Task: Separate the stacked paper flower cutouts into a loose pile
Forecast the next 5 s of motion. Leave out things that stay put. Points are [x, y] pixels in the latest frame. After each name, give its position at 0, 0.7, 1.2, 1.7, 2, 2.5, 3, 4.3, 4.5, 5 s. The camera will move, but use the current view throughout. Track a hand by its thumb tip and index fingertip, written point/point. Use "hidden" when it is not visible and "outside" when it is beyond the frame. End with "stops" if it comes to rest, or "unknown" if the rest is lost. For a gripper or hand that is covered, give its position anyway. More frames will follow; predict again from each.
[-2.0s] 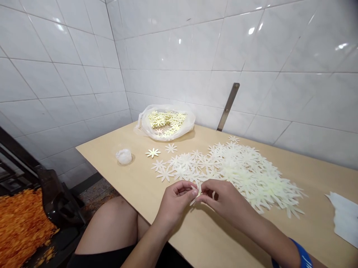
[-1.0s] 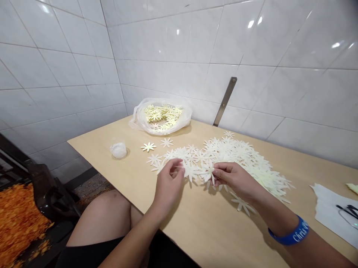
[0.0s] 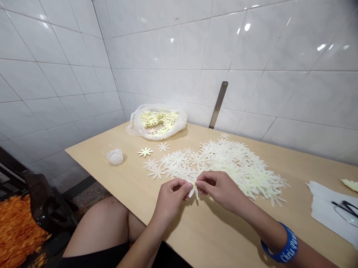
thin stack of white paper flowers: [194, 187] [190, 191] [199, 179] [200, 178] [198, 178] [196, 182] [195, 183] [191, 185] [191, 189] [189, 187]
left hand: [193, 183]/[191, 193] [191, 186]/[189, 197] [189, 184]/[186, 192] [195, 175]/[197, 175] [196, 177]/[200, 181] [195, 178]/[196, 182] [196, 179]/[195, 187] [194, 188]/[194, 191] [194, 190]/[191, 194] [195, 184]/[188, 191]
right hand: [197, 184]/[199, 192] [191, 189]/[192, 194] [200, 176]/[202, 184] [202, 172]/[203, 179] [199, 177]/[200, 181] [199, 181]/[198, 187] [198, 180]/[197, 185] [193, 186]/[193, 188] [193, 187]/[194, 191] [190, 185]/[189, 186]

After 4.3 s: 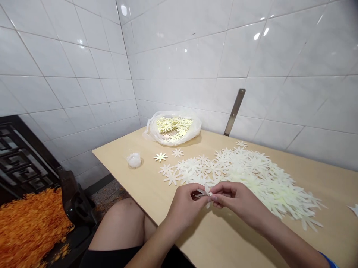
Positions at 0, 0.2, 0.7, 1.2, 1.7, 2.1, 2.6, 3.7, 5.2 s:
thin stack of white paper flowers: [209, 195] [208, 199] [207, 196] [199, 183] hidden hidden hidden hidden hidden
stack of pale yellow paper flowers: [161, 156] [161, 156] [161, 156] [161, 156] [160, 152] [199, 207] [200, 203] [197, 201] [194, 203]
left hand: [212, 198]/[212, 201] [212, 200]/[209, 204] [214, 195]/[206, 200] [185, 168]/[187, 166] [161, 156]/[162, 160] [194, 201]/[193, 207] [192, 197]/[193, 201] [193, 202]/[198, 201] [184, 192]/[184, 197]
right hand: [211, 196]/[211, 198] [211, 197]/[211, 201] [209, 194]/[207, 196] [238, 168]/[231, 161] [202, 203]/[196, 200] [195, 204]/[203, 212] [200, 199]/[205, 212] [199, 199]/[196, 200] [194, 201]/[199, 218]

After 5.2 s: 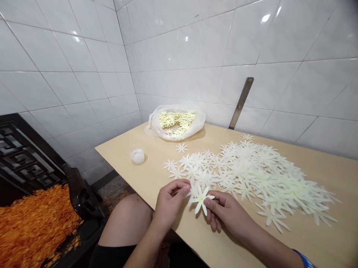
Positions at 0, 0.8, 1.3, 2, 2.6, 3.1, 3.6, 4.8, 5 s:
stack of pale yellow paper flowers: [201, 199] [204, 192] [202, 196] [205, 191] [204, 199] [202, 196] [202, 195] [215, 181] [217, 188]
left hand: [190, 188]/[191, 193] [201, 196]/[205, 192] [187, 179]/[188, 183] [199, 195]/[206, 192] [203, 202]/[208, 200] [197, 192]/[203, 195] [198, 192]/[203, 196] [189, 182]/[184, 176] [196, 185]/[191, 183]
right hand: [202, 197]/[207, 214] [203, 195]/[207, 208] [203, 193]/[208, 210] [203, 193]/[206, 206] [202, 197]/[208, 214] [201, 197]/[206, 213] [202, 196]/[206, 211] [218, 186]/[217, 196] [218, 191]/[213, 193]

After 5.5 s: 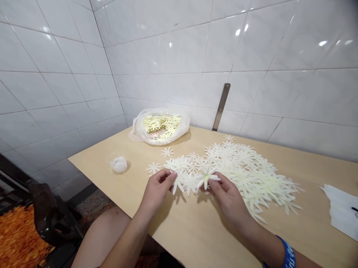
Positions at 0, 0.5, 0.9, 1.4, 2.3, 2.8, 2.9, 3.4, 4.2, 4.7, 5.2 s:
stack of pale yellow paper flowers: [206, 177] [196, 183] [196, 186] [195, 187] [197, 197] [192, 197] [193, 201] [196, 189] [195, 187] [196, 194] [200, 187]
left hand: [177, 173]/[176, 182] [182, 181]/[188, 179] [188, 191]/[194, 183] [180, 177]/[180, 177] [197, 197]/[201, 197] [192, 194]/[190, 198] [194, 198]/[191, 202] [190, 192]/[189, 183] [180, 185]/[181, 177] [192, 196]/[195, 194] [173, 178]/[173, 183]
right hand: [209, 179]/[207, 186] [200, 185]/[200, 196] [196, 188]/[197, 199] [199, 186]/[200, 198] [196, 191]/[202, 202] [195, 195]/[195, 200] [193, 197]/[194, 201] [198, 190]/[200, 196] [200, 189]/[198, 191] [197, 193]/[199, 200] [202, 186]/[204, 194]

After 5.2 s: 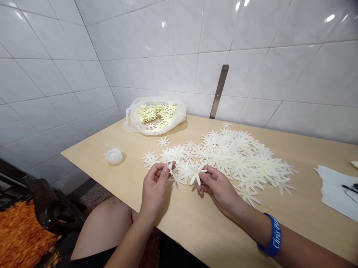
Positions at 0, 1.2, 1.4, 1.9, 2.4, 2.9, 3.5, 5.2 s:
stack of pale yellow paper flowers: [197, 173] [198, 172] [201, 167] [192, 168] [194, 174] [209, 159] [243, 163] hidden
loose pile of white paper flowers: [229, 157] [229, 157] [229, 157] [229, 157] [229, 157] [229, 157] [229, 157] [225, 143]
left hand: [168, 166]/[169, 171] [186, 167]/[187, 170] [185, 160]/[187, 164] [190, 168]/[186, 161] [191, 176]/[196, 175] [209, 161]/[211, 165] [234, 159]/[238, 161] [236, 154]/[237, 158]
right hand: [199, 172]/[201, 180] [202, 170]/[201, 177] [204, 166]/[205, 174] [196, 171]/[196, 175] [193, 173]/[195, 184] [208, 160]/[206, 170] [248, 170]/[243, 174] [213, 213]/[201, 216]

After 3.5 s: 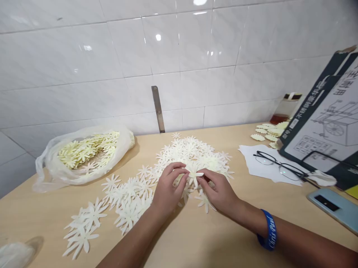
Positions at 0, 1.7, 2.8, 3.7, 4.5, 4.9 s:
stack of pale yellow paper flowers: [194, 175] hidden [186, 166] [186, 174] [187, 170] [189, 166]
loose pile of white paper flowers: [179, 165] [180, 155] stops
left hand: [185, 175]/[189, 175] [188, 166]/[191, 168] [162, 158]/[168, 156] [185, 172]/[184, 175] [182, 169]/[184, 169] [163, 160]/[163, 161]
right hand: [199, 180]/[198, 186] [179, 263]/outside [188, 167]/[187, 174] [185, 170]/[187, 175] [187, 167]/[190, 174] [189, 164]/[193, 170]

